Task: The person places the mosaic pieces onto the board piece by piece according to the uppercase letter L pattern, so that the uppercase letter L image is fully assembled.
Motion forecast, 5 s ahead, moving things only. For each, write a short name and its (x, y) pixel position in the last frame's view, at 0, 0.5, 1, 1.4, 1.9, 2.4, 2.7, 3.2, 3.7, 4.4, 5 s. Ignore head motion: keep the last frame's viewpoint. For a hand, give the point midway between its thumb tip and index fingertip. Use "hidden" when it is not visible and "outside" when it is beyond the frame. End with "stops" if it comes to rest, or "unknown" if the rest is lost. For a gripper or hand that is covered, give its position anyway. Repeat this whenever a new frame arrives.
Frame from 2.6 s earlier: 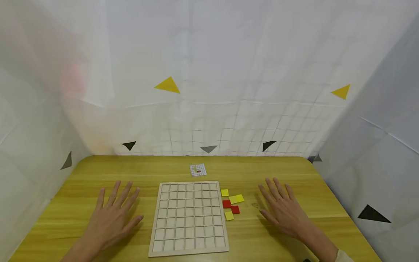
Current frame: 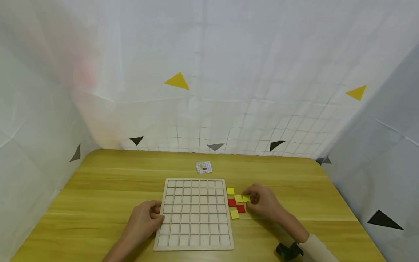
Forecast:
yellow square mosaic tile: (246, 198) (248, 199) (249, 203) (245, 207) (235, 210) (225, 209) (220, 209) (211, 205) (202, 199) (192, 193) (189, 190)
right hand: (249, 200) (252, 201) (253, 204) (250, 209) (239, 211) (229, 211) (224, 209) (215, 207) (205, 200) (195, 194) (192, 190)

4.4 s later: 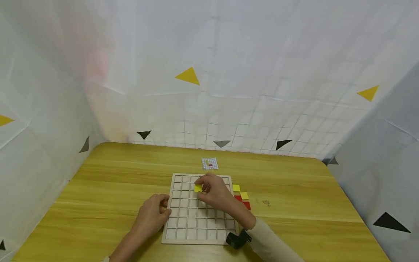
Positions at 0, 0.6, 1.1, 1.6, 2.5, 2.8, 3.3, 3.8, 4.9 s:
right hand: (201, 190) (199, 186) (196, 186) (197, 187) (198, 192) (204, 199) (218, 201) (233, 205) (243, 214)

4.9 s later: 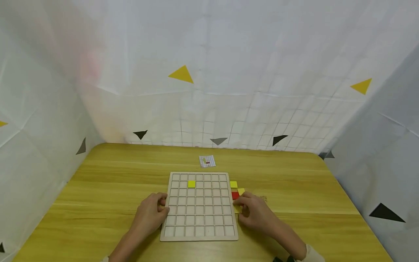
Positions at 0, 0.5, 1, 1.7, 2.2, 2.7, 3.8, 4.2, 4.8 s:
yellow square mosaic tile: (238, 209) (239, 209) (235, 207) (227, 205) (222, 202) (215, 200) (202, 195) (198, 194) (193, 190)
right hand: (241, 210) (242, 211) (238, 209) (230, 207) (225, 203) (218, 201) (205, 196) (201, 194) (196, 192)

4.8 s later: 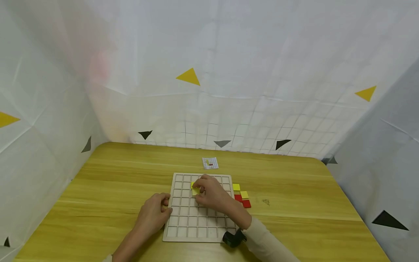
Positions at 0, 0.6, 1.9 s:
right hand: (199, 193) (197, 194) (207, 197)

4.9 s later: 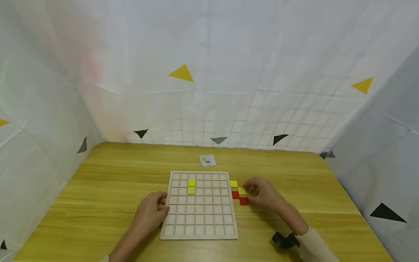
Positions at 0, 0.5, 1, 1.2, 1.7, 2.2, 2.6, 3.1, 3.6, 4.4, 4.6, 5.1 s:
yellow square mosaic tile: (242, 191) (242, 191) (243, 190) (244, 190) (243, 188) (238, 187) (234, 187) (228, 188) (221, 189) (208, 194) (204, 195) (196, 197)
right hand: (250, 192) (246, 191) (246, 191) (247, 191) (245, 189) (242, 189) (238, 189) (231, 189) (225, 191) (211, 196) (207, 197) (199, 199)

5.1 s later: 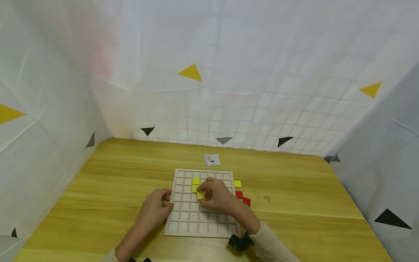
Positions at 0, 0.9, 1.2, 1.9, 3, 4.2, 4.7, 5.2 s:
right hand: (203, 197) (198, 198) (198, 199) (205, 194) (228, 186) (240, 185) stops

